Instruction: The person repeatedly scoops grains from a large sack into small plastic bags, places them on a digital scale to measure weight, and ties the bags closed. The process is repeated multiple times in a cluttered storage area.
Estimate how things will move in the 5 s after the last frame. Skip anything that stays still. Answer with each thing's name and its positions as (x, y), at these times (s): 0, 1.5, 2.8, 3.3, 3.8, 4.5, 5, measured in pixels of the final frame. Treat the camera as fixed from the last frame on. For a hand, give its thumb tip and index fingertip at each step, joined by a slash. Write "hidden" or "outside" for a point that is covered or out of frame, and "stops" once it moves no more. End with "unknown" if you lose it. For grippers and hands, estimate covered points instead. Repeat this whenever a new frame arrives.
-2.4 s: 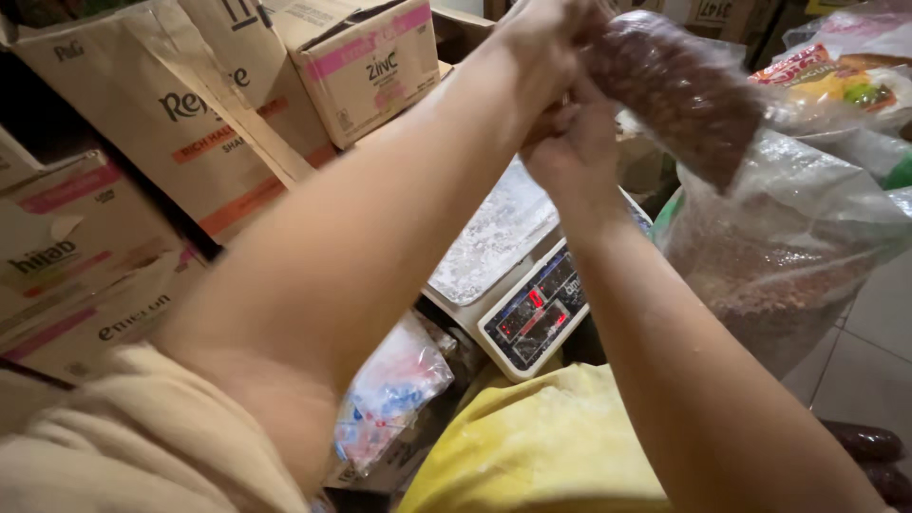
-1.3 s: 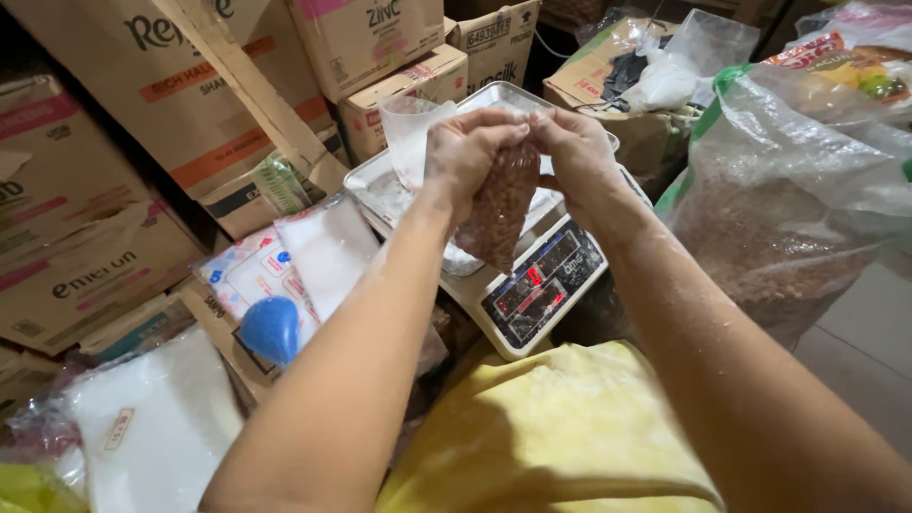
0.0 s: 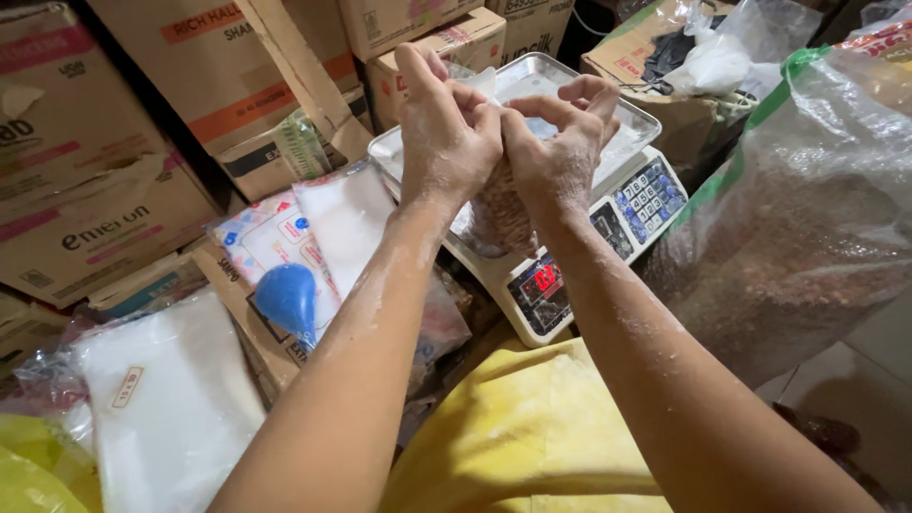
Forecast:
filled plastic bag of peanuts: (502, 207) (513, 190) (517, 192) (513, 191) (519, 194) (528, 195) (562, 271)
left hand: (480, 100)/(443, 73) (509, 105)/(503, 110) (526, 109)/(513, 102) (528, 104)/(534, 118) unknown
right hand: (506, 120)/(509, 114) (523, 130)/(529, 97) unknown

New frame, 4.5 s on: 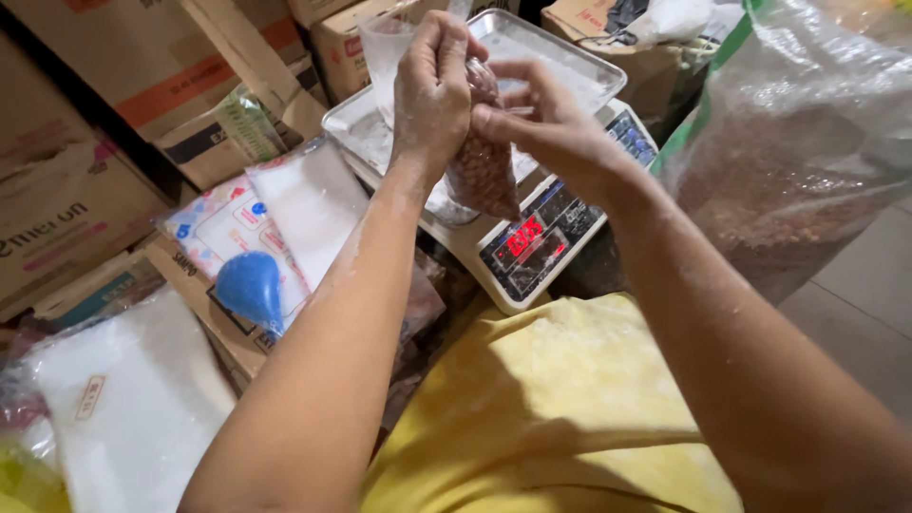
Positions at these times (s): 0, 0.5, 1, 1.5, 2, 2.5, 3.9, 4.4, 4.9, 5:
filled plastic bag of peanuts: (484, 150) (527, 227) (667, 354) (905, 427) (861, 413) (813, 398) hidden hidden hidden hidden
small clear plastic bag: hidden hidden hidden hidden hidden hidden (365, 297) (366, 307) (352, 345) (352, 341)
left hand: (456, 27)/(472, 51) (499, 107)/(515, 123) (720, 233)/(694, 245) (911, 446)/(879, 449) (901, 454)/(870, 455) (826, 333)/(817, 324) (346, 306)/(346, 293) (336, 344)/(328, 328) (326, 329)/(322, 327) (325, 329)/(321, 327)
right hand: (482, 115)/(484, 73) (510, 202)/(502, 182) (694, 298)/(658, 286) outside outside/(909, 431) (841, 355)/(835, 347) (381, 315)/(370, 281) (403, 294)/(385, 284) (382, 369)/(357, 333) (385, 376)/(359, 339)

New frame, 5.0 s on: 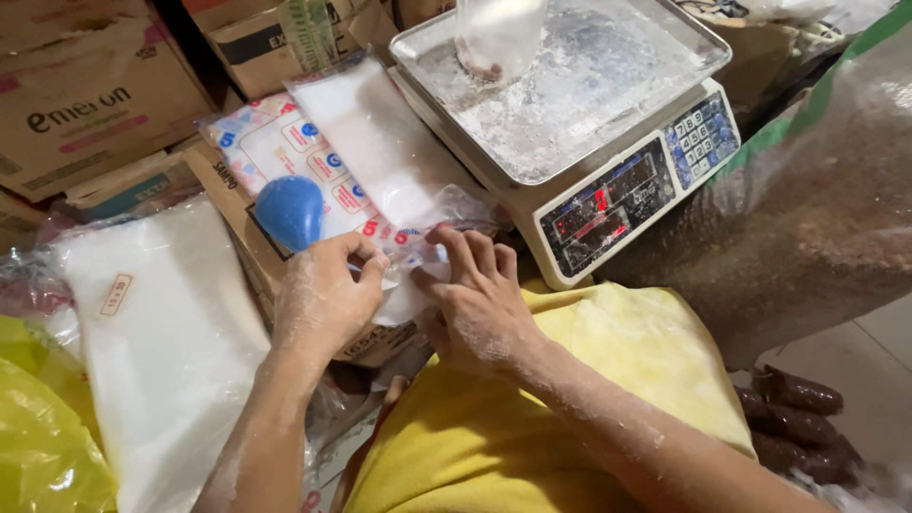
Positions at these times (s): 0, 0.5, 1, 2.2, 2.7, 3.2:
small clear plastic bag: (406, 281) (423, 274) (459, 231) (570, 143) (451, 167) (338, 55)
left hand: (381, 262)/(375, 259) (419, 307)/(409, 258) (421, 253)/(408, 236) (545, 117)/(511, 112) (413, 142)/(443, 114) outside
right hand: (433, 323)/(414, 280) (444, 294)/(443, 292) (523, 207)/(534, 207) (629, 106)/(613, 109) (541, 109)/(530, 73) (536, 48)/outside

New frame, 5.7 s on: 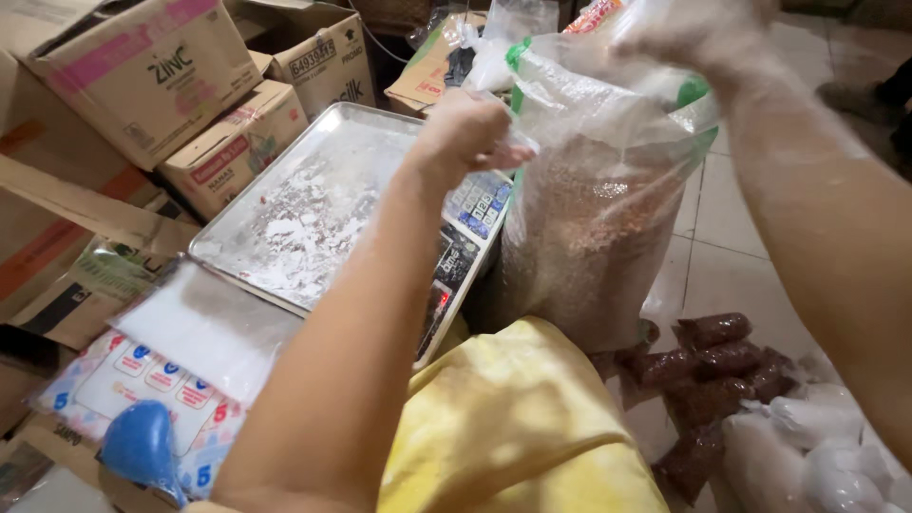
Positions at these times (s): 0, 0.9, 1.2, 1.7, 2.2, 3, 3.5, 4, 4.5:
clear plastic scoop cup: (627, 50) (621, 147) (622, 102) hidden hidden (639, 35) (473, 97) (389, 147) (304, 135)
small clear plastic bag: (506, 192) (514, 224) (504, 220) (485, 228) (488, 224) (481, 210) (407, 233) (270, 237) (266, 241)
left hand: (502, 120)/(513, 121) (517, 168)/(533, 164) (502, 170)/(515, 157) (479, 179)/(481, 158) (482, 174)/(484, 151) (479, 150)/(490, 134) (382, 173)/(395, 152) (199, 166)/(222, 153) (247, 164)/(274, 151)
right hand: (644, 57)/outside (610, 110)/(588, 145) (620, 86)/(641, 62) (632, 130)/(580, 139) (645, 143)/(580, 137) (696, 6)/(689, 24) (543, 42)/(523, 72) (453, 106)/(453, 102) (321, 74)/(342, 72)

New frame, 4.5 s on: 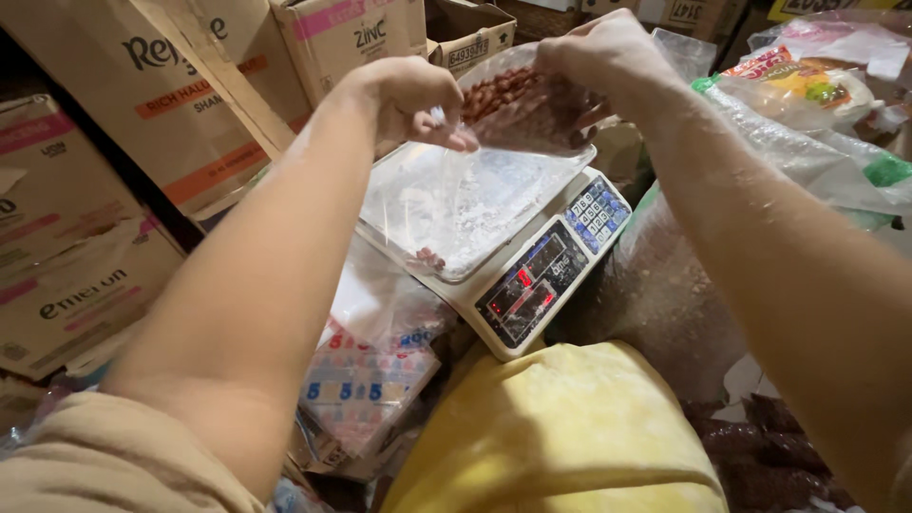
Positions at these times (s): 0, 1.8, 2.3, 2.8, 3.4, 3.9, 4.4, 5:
clear plastic scoop cup: (524, 103) (497, 38) (531, 106) (607, 229) (583, 313) (598, 332) (657, 217) (830, 145)
small clear plastic bag: (435, 192) (467, 167) (466, 181) (473, 185) (468, 177) (457, 124) (467, 121) (469, 126)
left hand: (449, 122)/(465, 119) (452, 67)/(463, 70) (465, 77)/(466, 82) (450, 113)/(461, 99) (455, 119)/(468, 120) (457, 33)/(476, 41) (453, 37)/(476, 45) (454, 73)/(477, 64)
right hand: (541, 59)/(551, 63) outside (557, 76)/(588, 58) (655, 226)/(647, 234) (631, 319)/(630, 317) (636, 335)/(622, 330) (733, 222)/(733, 210) (842, 104)/(881, 120)

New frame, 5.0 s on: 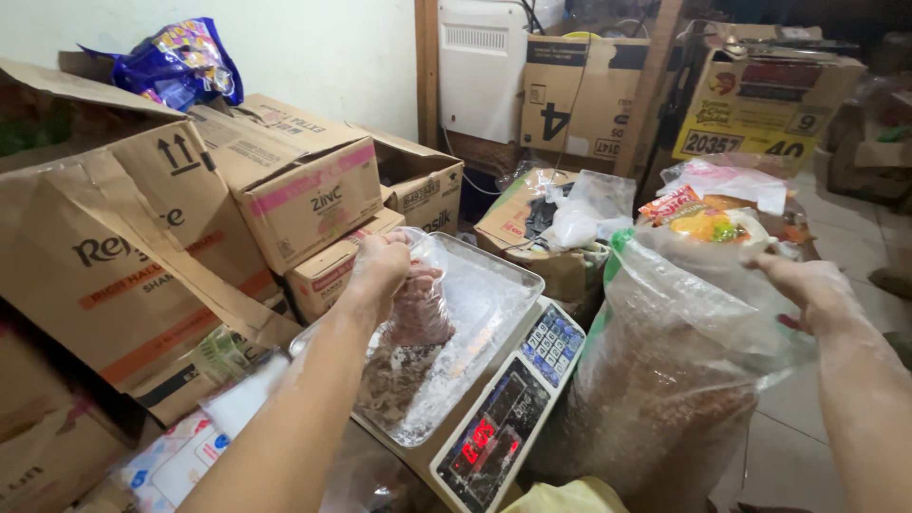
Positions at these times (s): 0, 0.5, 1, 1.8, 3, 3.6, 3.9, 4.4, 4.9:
clear plastic scoop cup: (741, 292) (703, 267) hidden hidden (458, 203) (458, 191) (472, 191) (475, 183) (454, 166)
left hand: (401, 255)/(422, 243) (400, 256)/(423, 244) (409, 251)/(421, 230) (407, 259)/(419, 243) (393, 248)/(411, 231) (393, 246)/(414, 229) (388, 250)/(413, 220) (388, 247)/(410, 228) (396, 238)/(407, 219)
right hand: (741, 262)/(776, 268) (676, 276)/(701, 250) (631, 338)/(628, 334) (742, 294)/(729, 305) (477, 168)/(479, 158) (451, 159)/(475, 127) (486, 151)/(494, 149) (499, 145)/(503, 147) (469, 146)/(482, 93)

